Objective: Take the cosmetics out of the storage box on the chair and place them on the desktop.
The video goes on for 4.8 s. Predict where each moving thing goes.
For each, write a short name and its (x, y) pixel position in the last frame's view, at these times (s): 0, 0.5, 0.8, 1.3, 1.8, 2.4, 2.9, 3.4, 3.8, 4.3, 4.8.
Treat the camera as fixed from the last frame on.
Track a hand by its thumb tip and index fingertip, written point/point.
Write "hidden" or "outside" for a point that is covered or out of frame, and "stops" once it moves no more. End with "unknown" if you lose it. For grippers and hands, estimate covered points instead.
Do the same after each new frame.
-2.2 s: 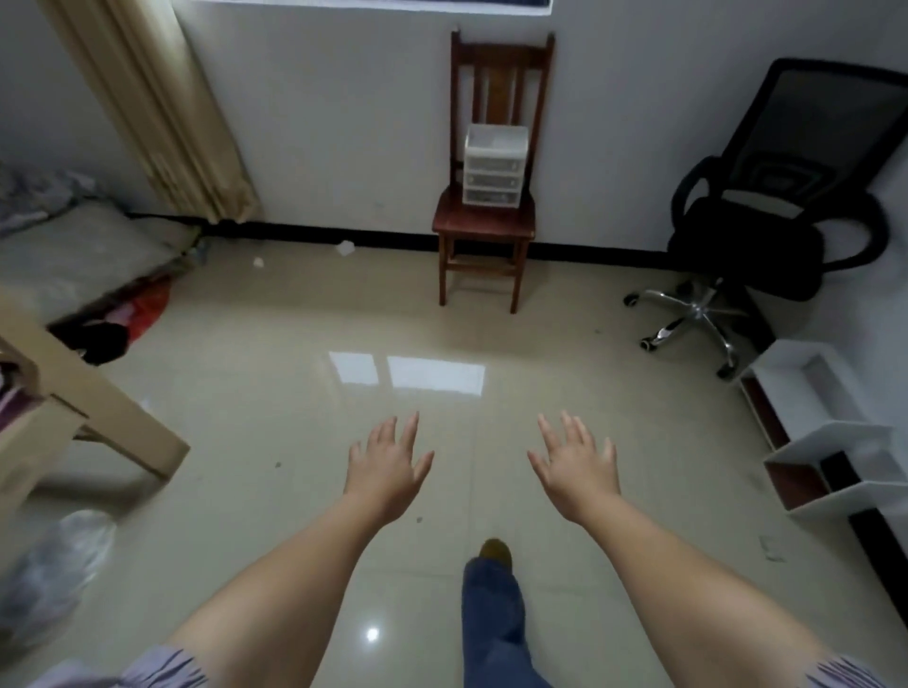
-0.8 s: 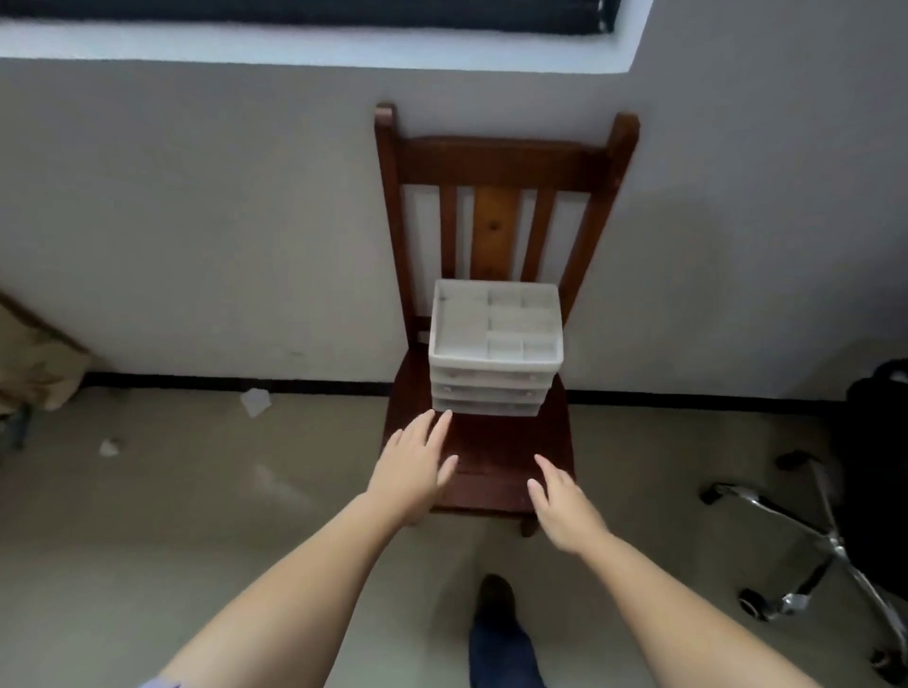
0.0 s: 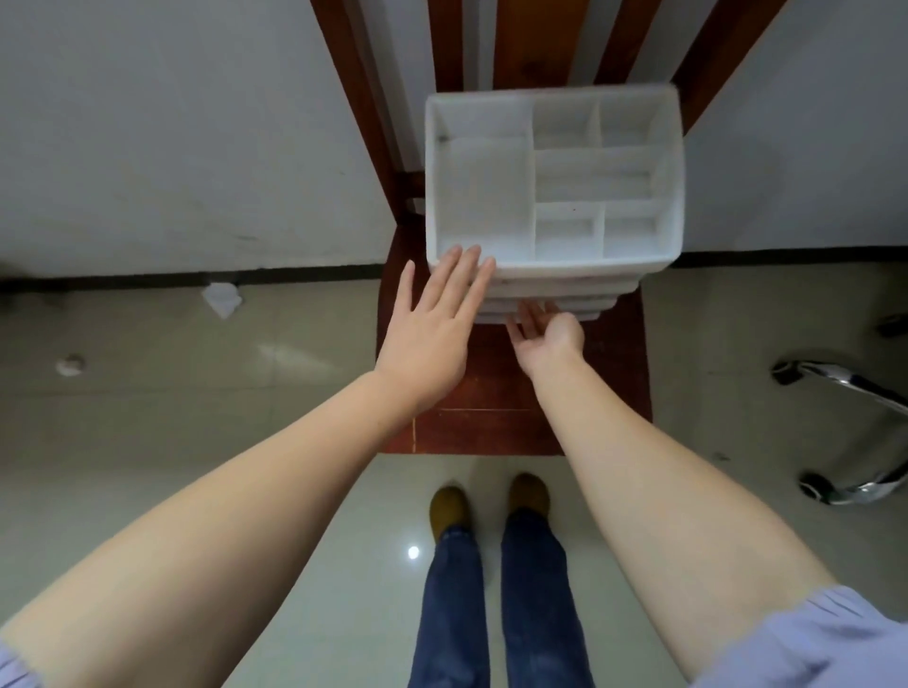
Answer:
clear plastic middle drawer: (539, 304) (539, 326) (536, 340) (536, 340) (536, 340) (539, 337) (541, 303) hidden hidden hidden hidden
dark nine-pan eyeshadow palette: hidden (502, 314) (502, 314) (501, 330) (501, 343) (494, 415) (489, 360) (217, 566) outside hidden hidden
round pink compact: hidden (558, 308) (558, 308) (558, 308) (547, 319) (573, 391) (567, 342) (339, 431) outside hidden hidden
left hand: (447, 328)/(482, 254) (445, 324)/(483, 249) (452, 330)/(483, 265) (491, 342)/(507, 284) (507, 358)/(518, 304) (514, 412)/(487, 367) (500, 374)/(472, 310) (286, 546)/(216, 479) outside unknown
right hand: (543, 318)/(537, 293) (536, 363)/(533, 339) (541, 395)/(518, 392) (547, 340)/(544, 287) (537, 344)/(539, 291) (570, 403)/(573, 359) (553, 367)/(572, 323) (378, 454)/(341, 334) outside unknown

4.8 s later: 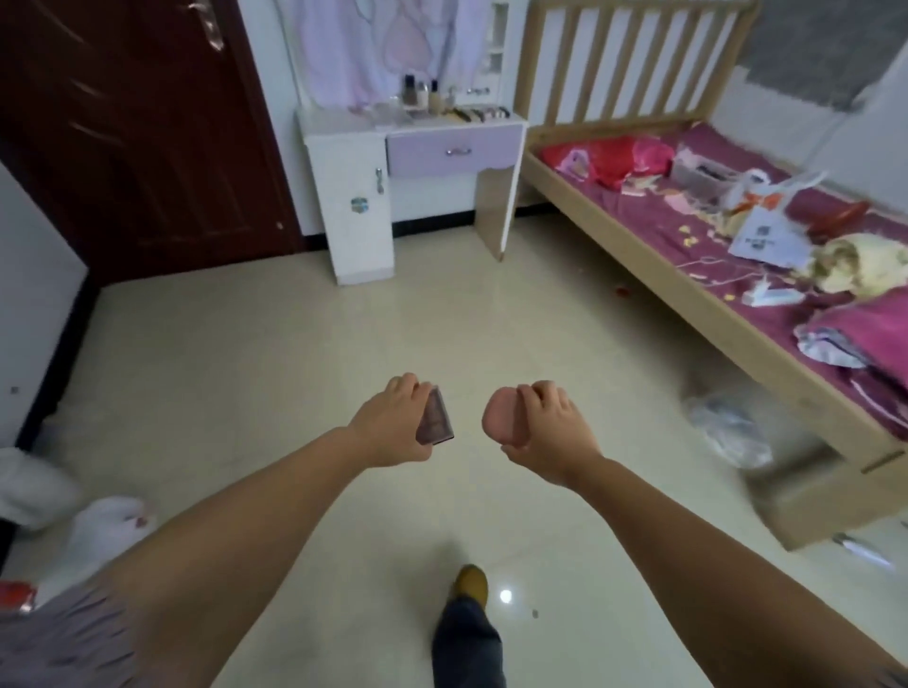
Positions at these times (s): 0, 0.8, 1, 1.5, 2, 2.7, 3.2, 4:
dark nine-pan eyeshadow palette: (431, 418) (372, 190) (359, 153) (356, 113) (345, 108) (345, 117) hidden hidden
round pink compact: (508, 416) (415, 169) (402, 140) (388, 96) (362, 84) (353, 88) (355, 80) hidden
left hand: (433, 441)/(431, 386) (375, 204)/(369, 183) (361, 165)/(357, 146) (359, 123)/(352, 108) (347, 115)/(343, 105) (347, 122)/(349, 116) (405, 72)/(410, 82) (475, 179)/(503, 175)
right hand: (502, 444)/(520, 388) (419, 204)/(426, 182) (405, 174)/(413, 156) (393, 127)/(397, 114) (366, 111)/(372, 105) (360, 117)/(363, 107) (416, 79)/(428, 83) (456, 185)/(482, 206)

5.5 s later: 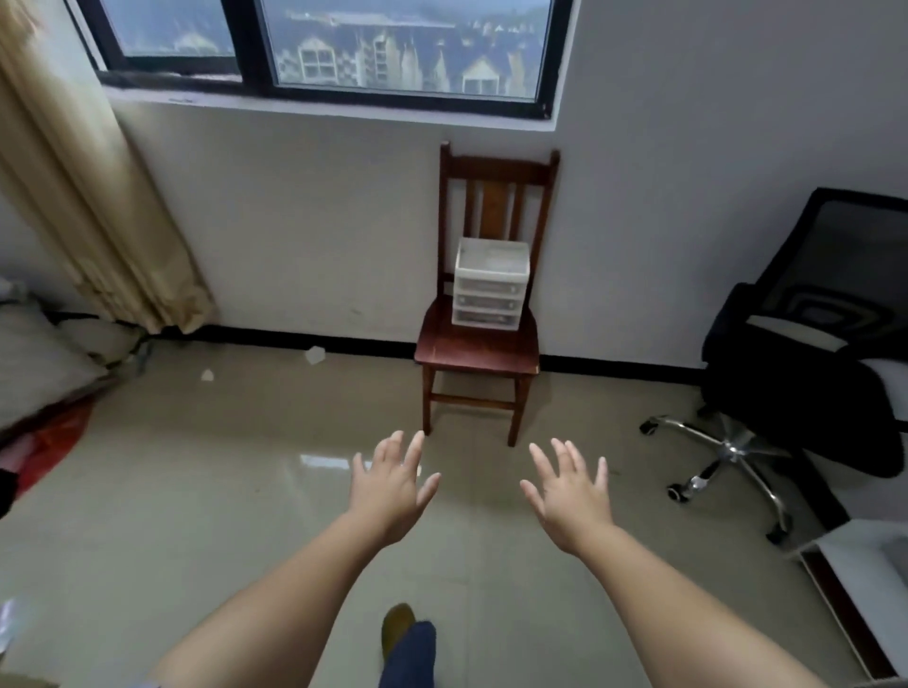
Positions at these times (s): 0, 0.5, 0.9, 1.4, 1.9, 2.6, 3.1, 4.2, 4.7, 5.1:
clear plastic bottom drawer: (485, 319) (485, 319) (485, 319) (485, 319) (490, 308) (489, 269) (489, 269) (489, 269) hidden hidden
tan four-pan makeup palette: hidden hidden hidden hidden (480, 290) (478, 331) (477, 314) (448, 292) (375, 246) (324, 309)
square silver compact: hidden hidden hidden hidden (497, 320) (496, 328) (501, 309) (473, 282) (409, 236) (334, 284)
left hand: (442, 466)/(419, 427) (449, 310)/(442, 290) (470, 271)/(464, 256) (463, 292)/(475, 271) (466, 292)/(474, 271) (476, 335)/(483, 319) (480, 313)/(480, 311) (451, 295)/(443, 282) (387, 254)/(359, 233) (344, 318)/(286, 299)
right hand: (524, 475)/(534, 438) (503, 334)/(514, 322) (506, 296)/(512, 294) (492, 319)/(491, 320) (489, 340)/(488, 331) (497, 336)/(492, 326) (499, 310)/(494, 313) (475, 288)/(473, 283) (417, 243)/(405, 234) (367, 293)/(338, 281)

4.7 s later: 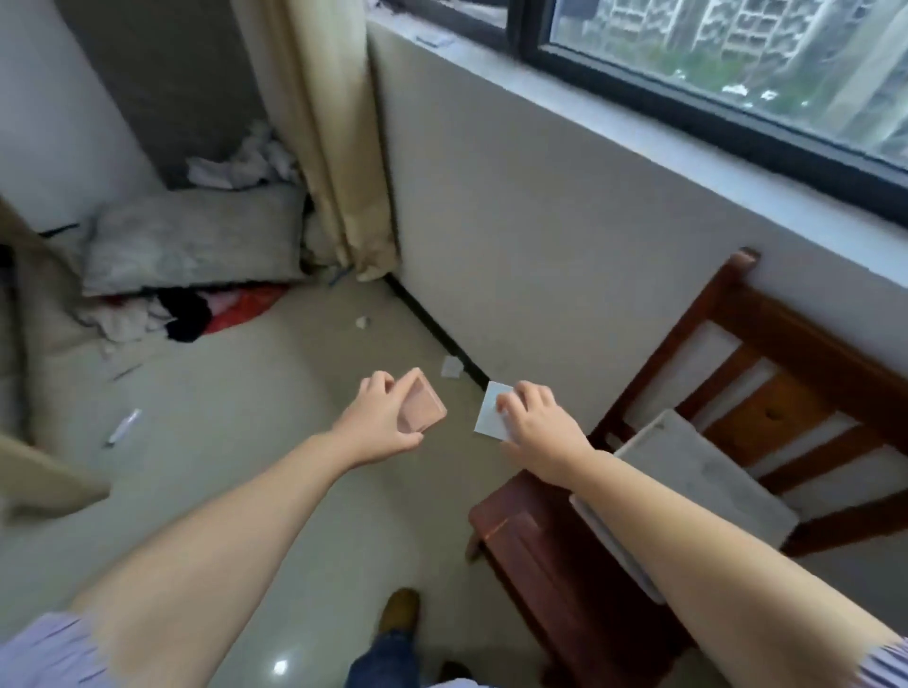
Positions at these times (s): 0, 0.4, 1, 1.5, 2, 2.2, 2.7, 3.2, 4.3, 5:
tan four-pan makeup palette: (418, 404) (99, 570) hidden hidden hidden hidden hidden hidden hidden hidden
square silver compact: (499, 411) (224, 487) hidden hidden hidden hidden hidden hidden hidden hidden
left hand: (425, 432)/(417, 364) (131, 597)/(60, 514) unknown
right hand: (504, 432)/(502, 398) (288, 516)/(252, 473) unknown

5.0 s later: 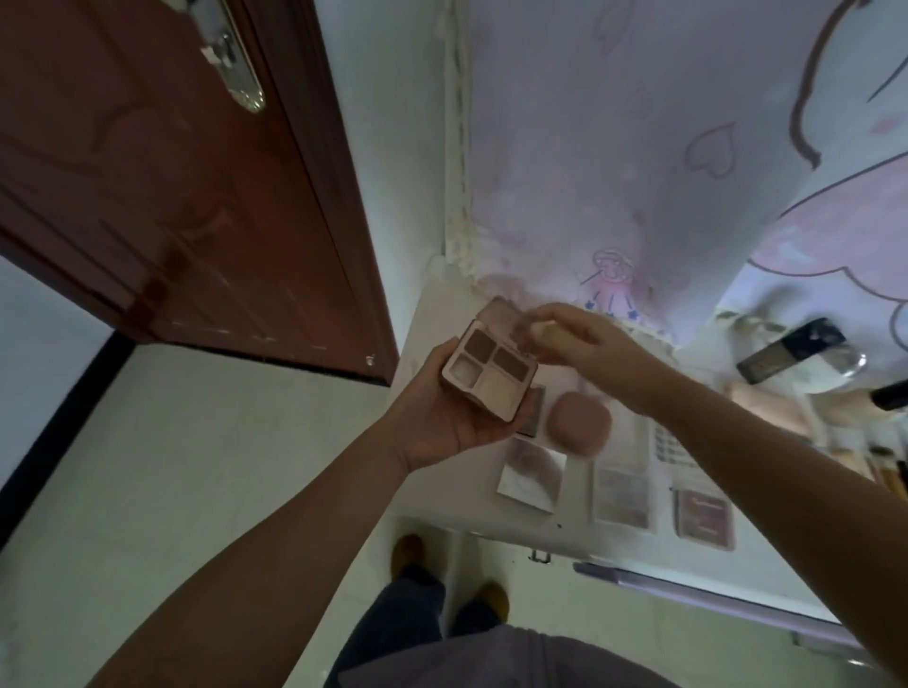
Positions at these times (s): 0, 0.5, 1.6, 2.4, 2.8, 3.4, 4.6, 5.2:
dark nine-pan eyeshadow palette: (528, 413) (528, 413) (509, 402) (463, 365) (441, 386) (438, 376) stops
tan four-pan makeup palette: (490, 372) (464, 325) (454, 315) stops
square silver compact: (532, 474) (532, 474) (532, 474) (532, 474) (532, 474) (532, 474) (495, 445) (481, 412)
left hand: (472, 342)/(522, 361) (442, 318)/(461, 321) (477, 398)/(491, 395) (450, 331)/(486, 348) (418, 367)/(442, 367) (407, 354)/(429, 360) (486, 416)/(521, 446) (465, 380)/(504, 395)
right hand: (524, 329)/(512, 330) (502, 288)/(491, 282) (503, 423)/(507, 384) (470, 346)/(469, 332) (453, 296)/(446, 320) (451, 310)/(451, 326) (489, 480)/(497, 438) (456, 431)/(467, 389)

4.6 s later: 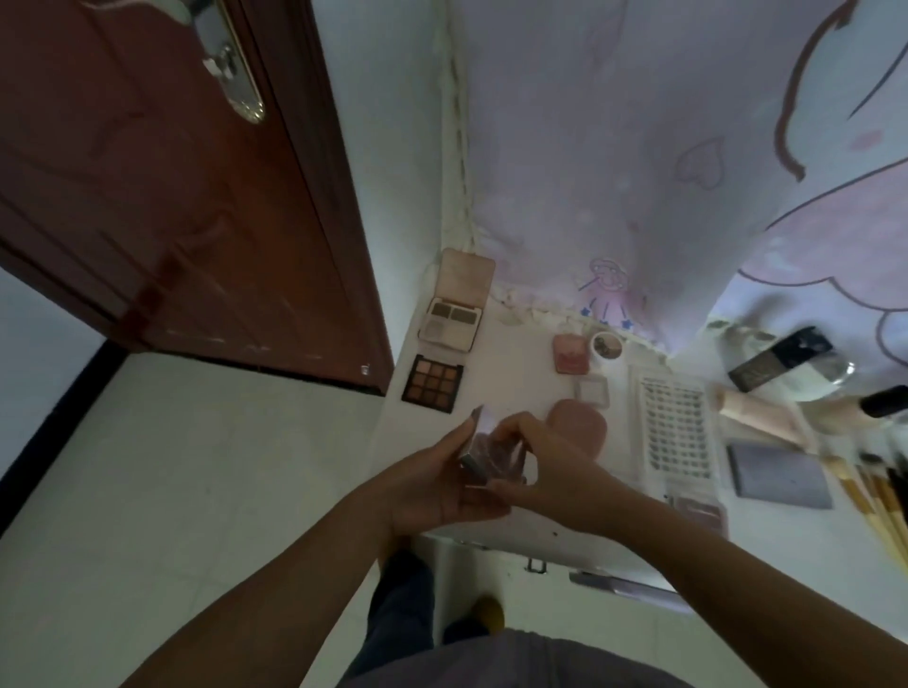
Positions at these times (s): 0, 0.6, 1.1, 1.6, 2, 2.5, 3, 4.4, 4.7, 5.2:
round pink compact: (576, 427) (576, 427) (576, 427) (576, 427) (576, 427) (576, 427) (573, 425) (538, 350) (516, 322) (510, 316)
square silver compact: (491, 451) (478, 417) (490, 407) (461, 431) (431, 456) (419, 454) (399, 452) stops
left hand: (481, 422)/(517, 452) (461, 386)/(499, 401) (475, 373)/(506, 394) (445, 408)/(494, 434) (396, 447)/(416, 446) (380, 444)/(385, 433) (536, 425)/(542, 409) (507, 338)/(543, 345) (509, 335)/(518, 328) (509, 347)/(509, 339)
right hand: (485, 486)/(492, 444) (451, 436)/(463, 394) (455, 408)/(472, 380) (506, 334)/(492, 356) (437, 381)/(433, 389) (415, 377)/(411, 395) (575, 435)/(581, 414) (568, 312)/(563, 313) (535, 288)/(528, 289) (550, 303)/(550, 303)

